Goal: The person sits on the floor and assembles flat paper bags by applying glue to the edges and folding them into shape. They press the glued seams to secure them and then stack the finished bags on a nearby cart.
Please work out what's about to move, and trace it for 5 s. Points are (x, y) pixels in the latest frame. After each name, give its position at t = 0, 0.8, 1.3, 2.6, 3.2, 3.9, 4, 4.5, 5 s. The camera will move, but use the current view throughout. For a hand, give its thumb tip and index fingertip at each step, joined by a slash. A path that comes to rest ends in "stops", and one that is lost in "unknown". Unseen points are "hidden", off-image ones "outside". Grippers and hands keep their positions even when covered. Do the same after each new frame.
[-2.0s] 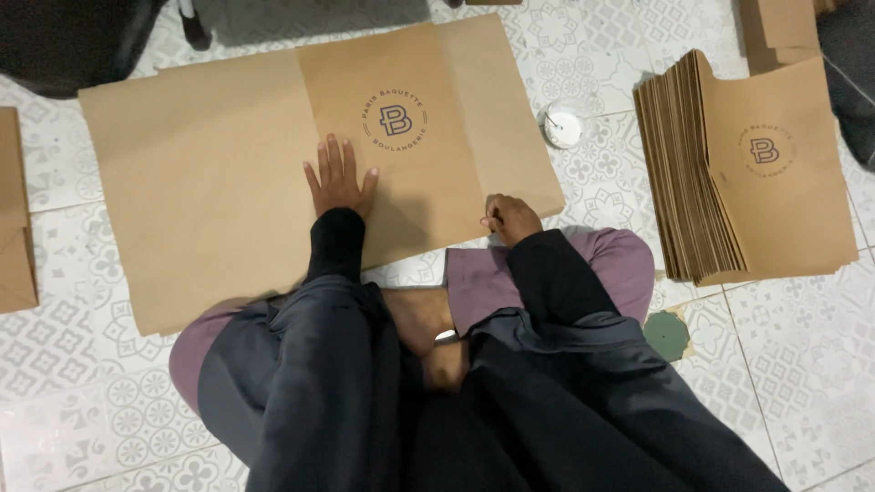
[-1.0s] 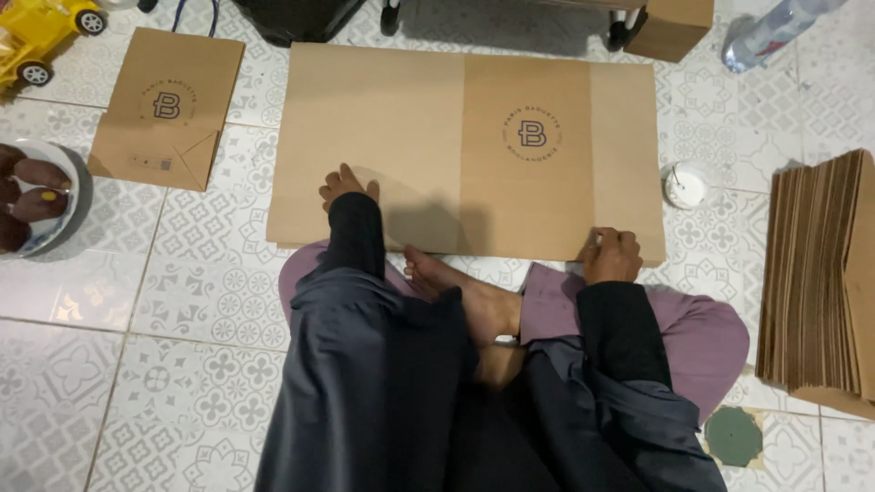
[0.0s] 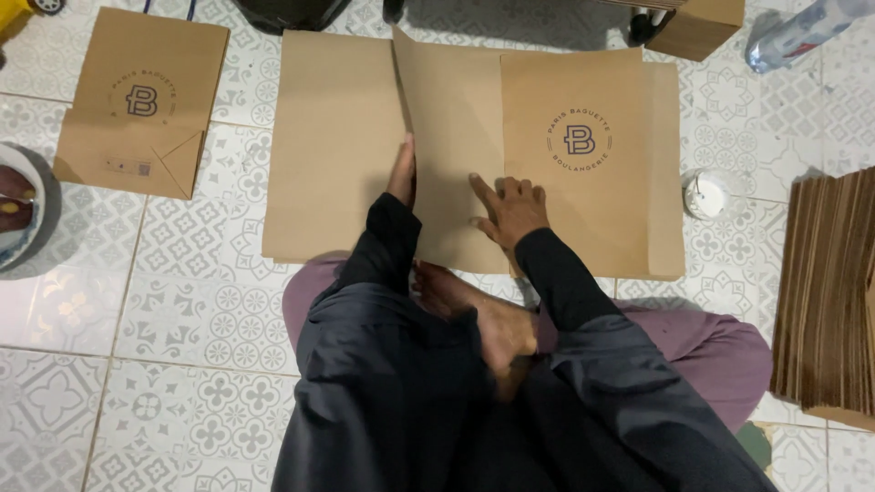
brown paper bag sheet with logo: (526, 161) (539, 163) (547, 167) (545, 166) (548, 174) stops
left hand: (418, 126)/(416, 141) (421, 125)/(437, 134) (470, 174)/(464, 159) (442, 133)/(446, 115) (490, 170)/(470, 136) (489, 94)/(462, 65) (487, 92)/(462, 63) (482, 89)/(457, 62) (485, 91)/(466, 60)
right hand: (476, 219)/(476, 181) (467, 232)/(491, 204) (467, 239)/(466, 185) (464, 230)/(461, 184) (499, 183)/(506, 152) (499, 183)/(508, 151) (500, 184)/(509, 152) (497, 188)/(509, 150) (493, 189)/(509, 150)

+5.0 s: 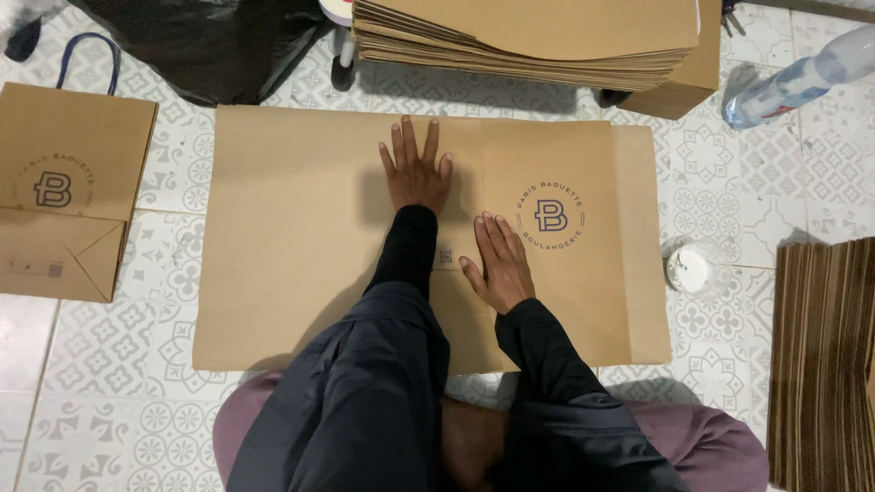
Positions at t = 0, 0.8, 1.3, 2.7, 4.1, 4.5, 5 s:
brown paper bag sheet with logo: (514, 242) (516, 242) (515, 241) (512, 243) (508, 222) (508, 207) (509, 202)
left hand: (449, 155)/(428, 122) (465, 154)/(454, 113) (468, 156)/(459, 125) (466, 158)/(465, 128) (428, 202)/(412, 166) (437, 241)/(415, 202) (446, 261)/(416, 218)
right hand: (461, 260)/(476, 219) (460, 260)/(476, 220) (464, 265)/(474, 224) (461, 265)/(472, 224) (458, 245)/(470, 207) (461, 243)/(471, 192) (459, 241)/(469, 187)

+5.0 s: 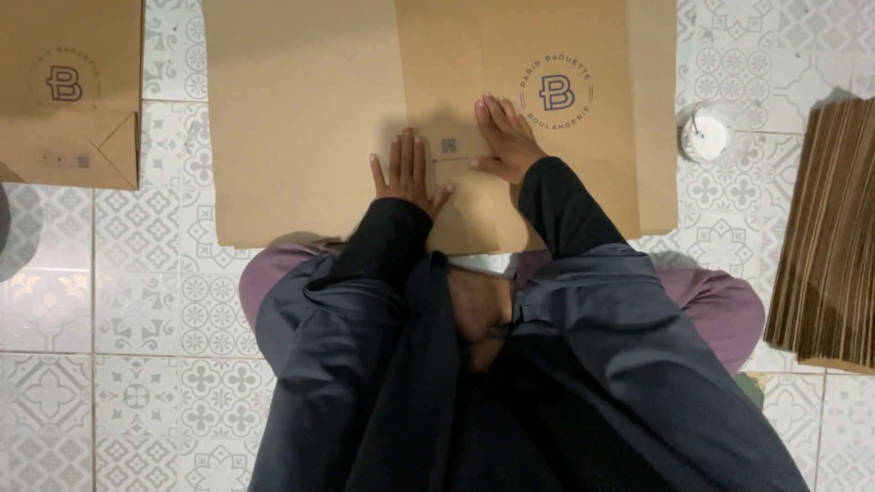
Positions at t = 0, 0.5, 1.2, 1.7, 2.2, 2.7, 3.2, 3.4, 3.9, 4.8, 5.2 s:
left hand: (453, 186)/(419, 141) (458, 184)/(421, 137) (467, 186)/(427, 135) (480, 242)/(430, 198) (479, 270)/(434, 233) (461, 179)/(435, 138) (455, 69)/(432, 29) (453, 31)/outside (447, 1)/outside (453, 189)/(423, 153) (459, 97)/(456, 52)
right hand: (467, 164)/(476, 102) (476, 156)/(481, 99) (474, 145)/(484, 87) (473, 147)/(482, 88) (473, 147)/(483, 89) (469, 150)/(482, 91) (465, 147)/(479, 90) (465, 144)/(479, 86) (467, 135)/(482, 82) stops

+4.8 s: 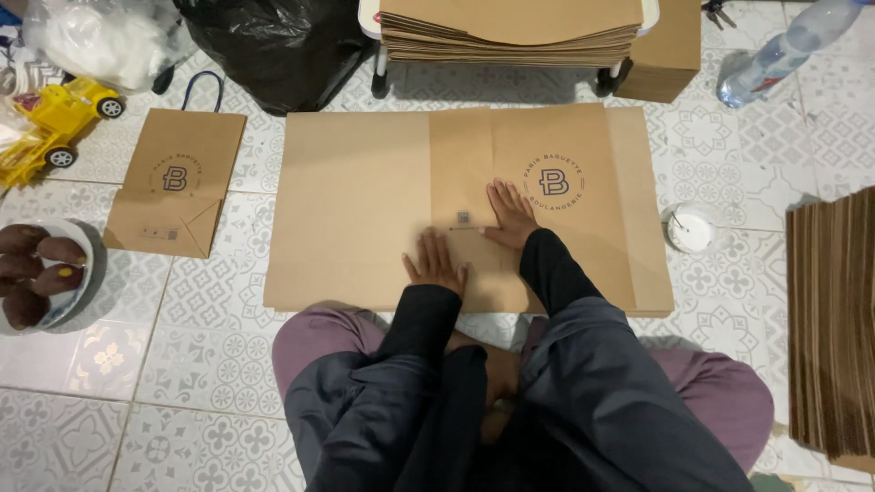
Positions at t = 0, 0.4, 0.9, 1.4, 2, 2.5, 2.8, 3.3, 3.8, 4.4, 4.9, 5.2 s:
thin glue brush: (682, 227) (682, 227) (682, 227) (682, 227) (684, 230) (685, 232) (708, 234) (745, 237) (750, 243) (599, 156) (551, 133) (549, 143)
left hand: (465, 265)/(441, 236) (472, 196)/(470, 164) (465, 134)/(455, 104) (467, 179)/(443, 154) (479, 293)/(448, 261) (500, 255)/(464, 205) (445, 229)/(422, 197) (432, 227)/(411, 195) (451, 220)/(433, 184) (463, 224)/(450, 186) (461, 245)/(456, 198) (461, 245)/(457, 198)
right hand: (476, 231)/(489, 185) (475, 226)/(487, 181) (474, 219)/(488, 179) (477, 228)/(490, 186) (500, 219)/(510, 179) (683, 236)/(678, 227) (707, 232)/(706, 201) (763, 239)/(760, 231) (757, 246)/(766, 246) (611, 160)/(608, 159) (567, 128)/(561, 131) (566, 135)/(559, 138)

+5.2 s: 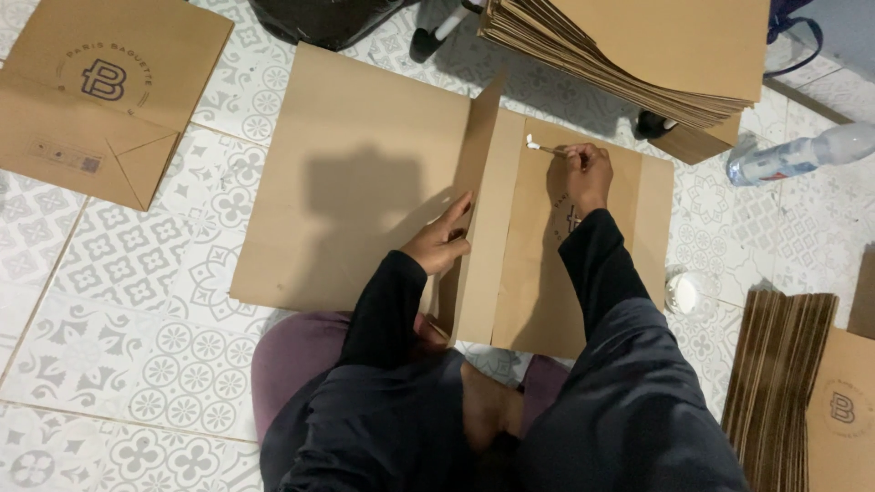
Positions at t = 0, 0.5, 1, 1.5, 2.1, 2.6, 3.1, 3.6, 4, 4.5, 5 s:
thin glue brush: (550, 149) (540, 197) (546, 143) (551, 123) (552, 183) (542, 213) (530, 268) (540, 193) (550, 211) (528, 310) (527, 291)
left hand: (467, 246)/(469, 191) (469, 246)/(471, 190) (466, 244)/(469, 189) (465, 245)/(470, 188) (468, 246)/(468, 193) (471, 248)/(470, 192) (470, 241)/(467, 186) (465, 245)/(465, 189) (471, 237)/(467, 181) (461, 230)/(463, 177) (461, 231)/(463, 177)
right hand: (579, 150)/(571, 151) (563, 192)/(558, 193) (573, 142)/(569, 143) (575, 128)/(568, 129) (574, 191)/(569, 186) (565, 214)/(557, 211) (555, 269)/(548, 266) (566, 194)/(559, 191) (575, 214)/(570, 217) (556, 311)/(548, 308) (552, 289)/(546, 287)

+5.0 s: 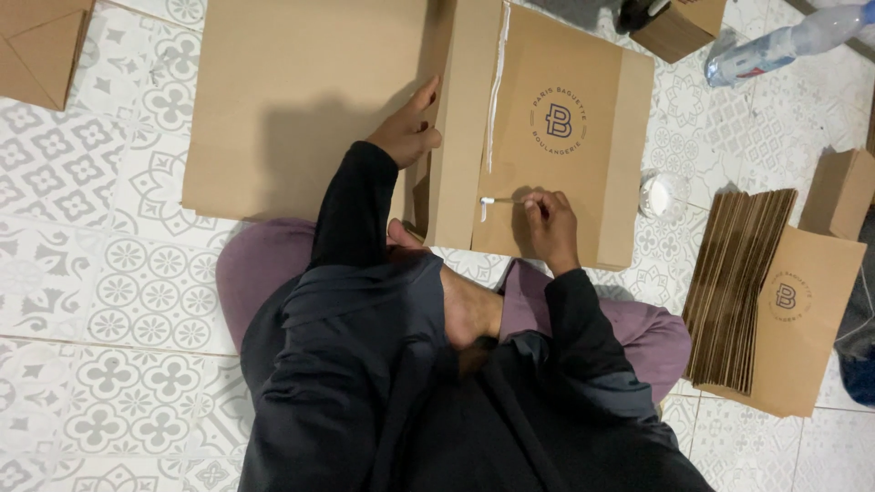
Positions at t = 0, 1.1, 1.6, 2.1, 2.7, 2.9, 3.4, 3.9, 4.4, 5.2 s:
brown paper bag sheet with logo: (528, 130) (525, 136) (528, 136) (527, 136) (529, 134) (522, 132) (508, 134) (515, 139) (519, 134) (512, 144)
thin glue brush: (506, 201) (501, 222) (498, 244) (498, 247) (503, 224) (555, 190) (671, 207) (672, 217) stops
left hand: (436, 137)/(435, 77) (434, 138)/(431, 76) (437, 137)/(432, 76) (438, 140)/(436, 80) (452, 140)/(446, 85) (463, 140)/(452, 92) (437, 187)/(438, 129) (438, 190)/(438, 136) (482, 132)/(478, 92) (494, 59)/(496, 19)
right hand: (530, 201)/(524, 200) (525, 234)/(517, 226) (524, 251)/(516, 243) (521, 261)/(508, 252) (525, 237)/(516, 230) (571, 212)/(562, 208) (683, 214)/(682, 208) (449, 206)/(470, 168) (438, 214)/(462, 177) (439, 231)/(460, 189)

